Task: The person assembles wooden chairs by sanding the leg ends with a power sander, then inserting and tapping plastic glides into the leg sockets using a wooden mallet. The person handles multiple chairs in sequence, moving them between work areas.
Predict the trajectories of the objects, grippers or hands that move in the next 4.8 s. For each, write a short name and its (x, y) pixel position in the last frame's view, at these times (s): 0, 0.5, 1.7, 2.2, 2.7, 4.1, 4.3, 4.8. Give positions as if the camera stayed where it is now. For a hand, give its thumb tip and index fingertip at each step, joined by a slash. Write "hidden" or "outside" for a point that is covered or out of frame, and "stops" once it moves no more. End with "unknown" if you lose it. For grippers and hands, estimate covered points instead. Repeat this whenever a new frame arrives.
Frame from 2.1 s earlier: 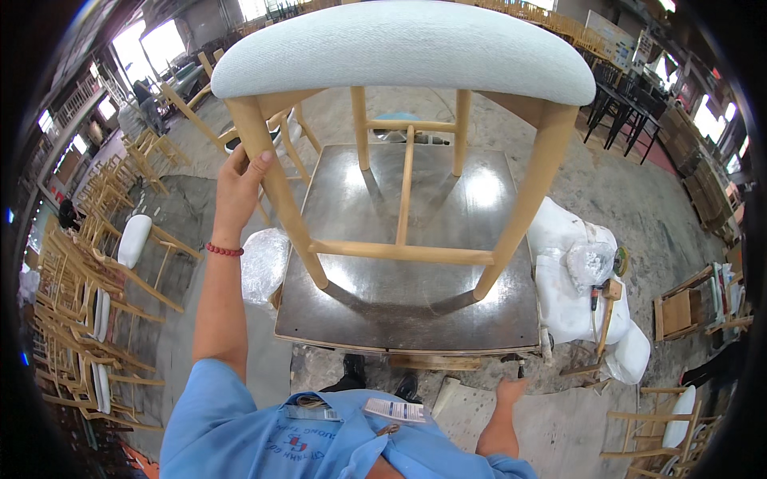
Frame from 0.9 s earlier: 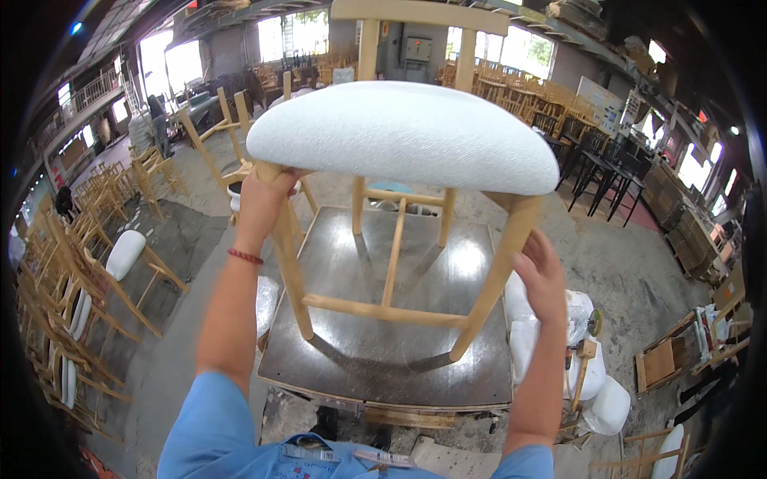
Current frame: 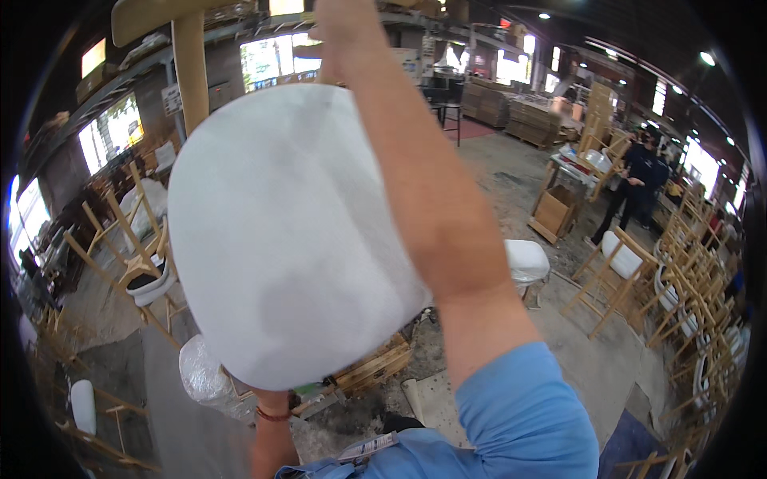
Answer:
wooden chair with white seat: (294, 234) (542, 298) (591, 189) (565, 184) (555, 192) stops
power sander with green-yellow disc: (449, 220) (449, 220) (449, 220) (449, 220) (449, 220) (571, 156) (611, 171) (629, 194)
left hand: (276, 361)/(244, 345) (269, 264)/(290, 246) (604, 159)/(602, 158) (561, 215)/(560, 210) (480, 245)/(474, 245) (571, 196)/(565, 170) (602, 218)/(604, 193) (565, 192)/(566, 195)
right hand: outside (653, 209)/(628, 203) (575, 317)/(572, 324) (567, 340)/(563, 345) (576, 299)/(573, 302) (602, 167)/(594, 158) (616, 170)/(610, 167) (631, 187)/(633, 189)

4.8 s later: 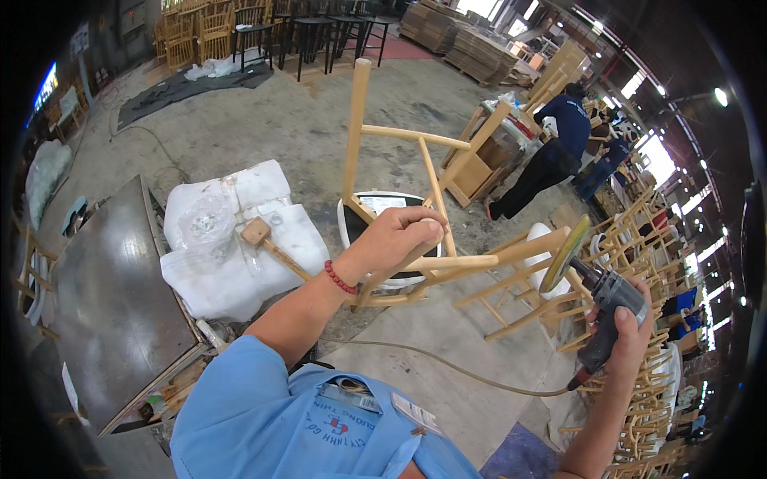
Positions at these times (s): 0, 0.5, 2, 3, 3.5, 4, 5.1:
wooden chair with white seat: (401, 206) (382, 215) (424, 231) (452, 218) (451, 223) (449, 221) (399, 203)
power sander with green-yellow disc: (609, 302) (506, 233) (663, 289) (602, 233) (613, 231) (614, 222) (547, 105)
left hand: (436, 229)/(442, 227) (438, 277)/(442, 248) (439, 313)/(437, 308) (545, 264)/(542, 249) (544, 263)/(540, 247) (534, 266)/(532, 248) (500, 123)/(493, 117)
right hand: (624, 306)/(622, 280) (513, 261)/(509, 206) (669, 287)/(670, 273) (612, 240)/(611, 221) (617, 238)/(618, 220) (620, 222)/(619, 208) (543, 93)/(547, 94)

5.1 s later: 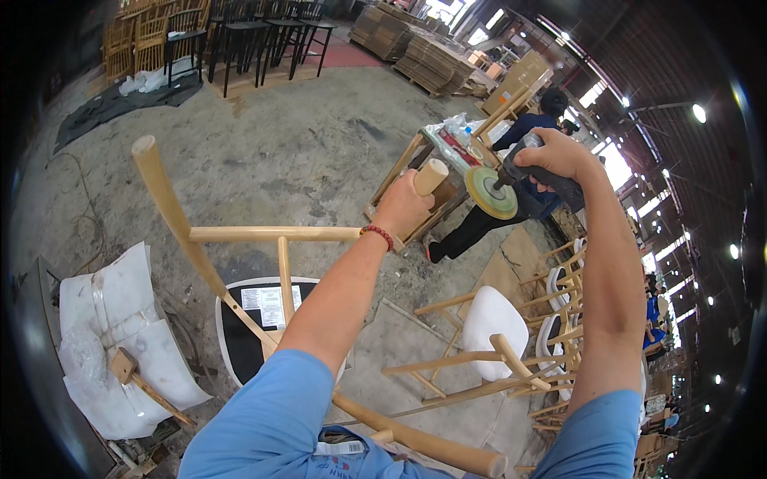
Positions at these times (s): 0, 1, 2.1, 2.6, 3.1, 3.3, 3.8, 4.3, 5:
wooden chair with white seat: (273, 323) (271, 323) (257, 361) (237, 350) (239, 346) (247, 351) (247, 350) (253, 348) (276, 346)
power sander with green-yellow disc: (521, 170) (576, 221) hidden (126, 101) (118, 96) (135, 98) (122, 95) (124, 105) hidden
left hand: (432, 198)/(422, 184) (435, 203)/(426, 187) (198, 187)/(197, 164) (197, 177)/(196, 163) (195, 178)/(194, 165) (199, 184)/(199, 172) (196, 184)/(194, 171) (200, 183)/(198, 168) (152, 265)/(154, 246)
right hand: (518, 156)/(524, 153) (567, 203)/(568, 196) unknown

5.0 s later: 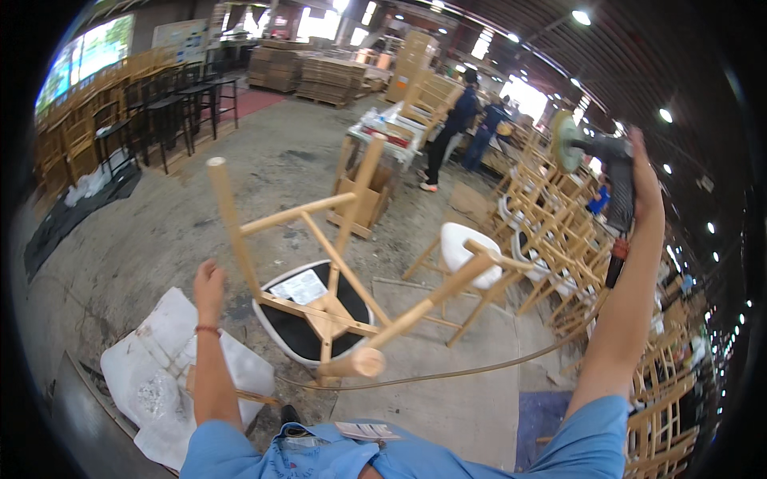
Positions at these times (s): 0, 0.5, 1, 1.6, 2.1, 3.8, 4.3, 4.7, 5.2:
power sander with green-yellow disc: (611, 162) (557, 404) (375, 442) (208, 360) (173, 350) stops
wooden mallet: (240, 393) (240, 393) (240, 393) (215, 385) (197, 418) stops
whitish wrapped glue bottle: outside outside outside outside outside (384, 303) (418, 320) (399, 328) (541, 237)
left hand: (219, 265)/(214, 256) (250, 395)/(248, 391) (263, 463)/(263, 464) (236, 406)/(221, 399) (201, 431)/(195, 420) (388, 370)/(373, 351) (385, 368)/(370, 349) (387, 371)/(371, 348) (368, 367)/(352, 355)
right hand: (632, 124)/(606, 144) (578, 382)/(561, 377) (392, 433)/(381, 430) (215, 329)/(213, 322) (168, 340)/(173, 326) (369, 345)/(373, 315) (391, 340)/(404, 312) (380, 350)/(380, 326) (513, 242)/(511, 238)

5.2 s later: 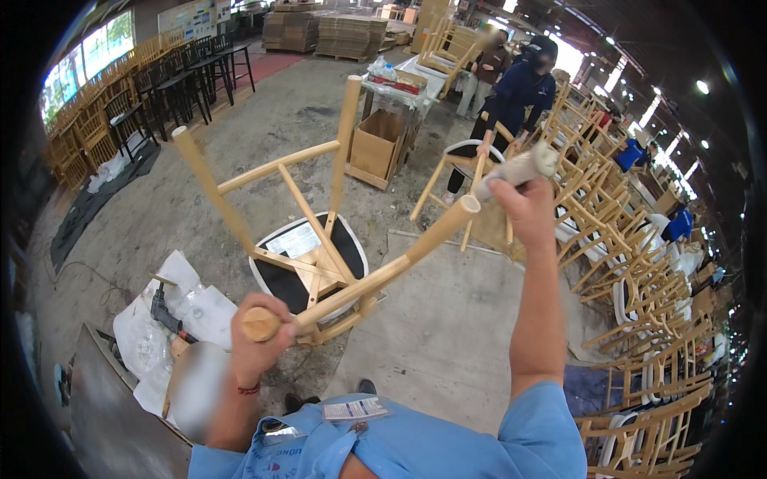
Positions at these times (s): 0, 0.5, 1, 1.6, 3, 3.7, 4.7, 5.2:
wooden chair with white seat: (318, 257) (324, 258) (319, 257) (304, 256) (308, 257) (303, 265) (318, 263) (318, 263)
whitish wrapped glue bottle: (518, 170) (510, 170) (521, 182) (397, 91) (356, 56) (167, 106) (126, 179) (221, 402)
left hand: (296, 326)/(279, 311) (293, 328)/(276, 315) (303, 341)/(285, 320) (258, 378)/(290, 329) (249, 354)/(293, 358) (235, 347)/(293, 349) (204, 328)/(244, 309) (218, 392)/(220, 390)
right hand: (495, 181)/(495, 175) (492, 186)/(494, 178) (496, 195)/(503, 192) (385, 104)/(393, 100) (361, 64)/(371, 56) (166, 127)/(170, 118) (139, 181)/(125, 175) (216, 311)/(188, 309)

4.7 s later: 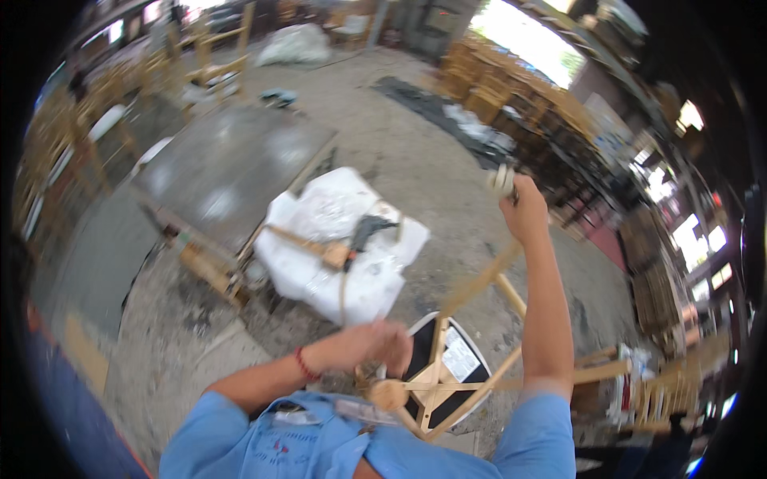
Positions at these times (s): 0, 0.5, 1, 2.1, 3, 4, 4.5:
wooden mallet: (318, 248) (318, 248) (318, 248) (346, 327) (298, 441) outside outside
whitish wrapped glue bottle: (503, 182) (297, 303) (258, 271) (256, 254) hidden hidden hidden
left hand: (384, 319)/(407, 356) (309, 302)/(310, 299) (261, 284)/(252, 282) (339, 240)/(351, 225) (347, 217)/(357, 216) (335, 394)/(334, 399) outside
right hand: (503, 196)/(505, 178) (396, 313)/(394, 281) (353, 449)/(356, 446) (326, 343)/(345, 342) (274, 435)/(267, 437) outside outside

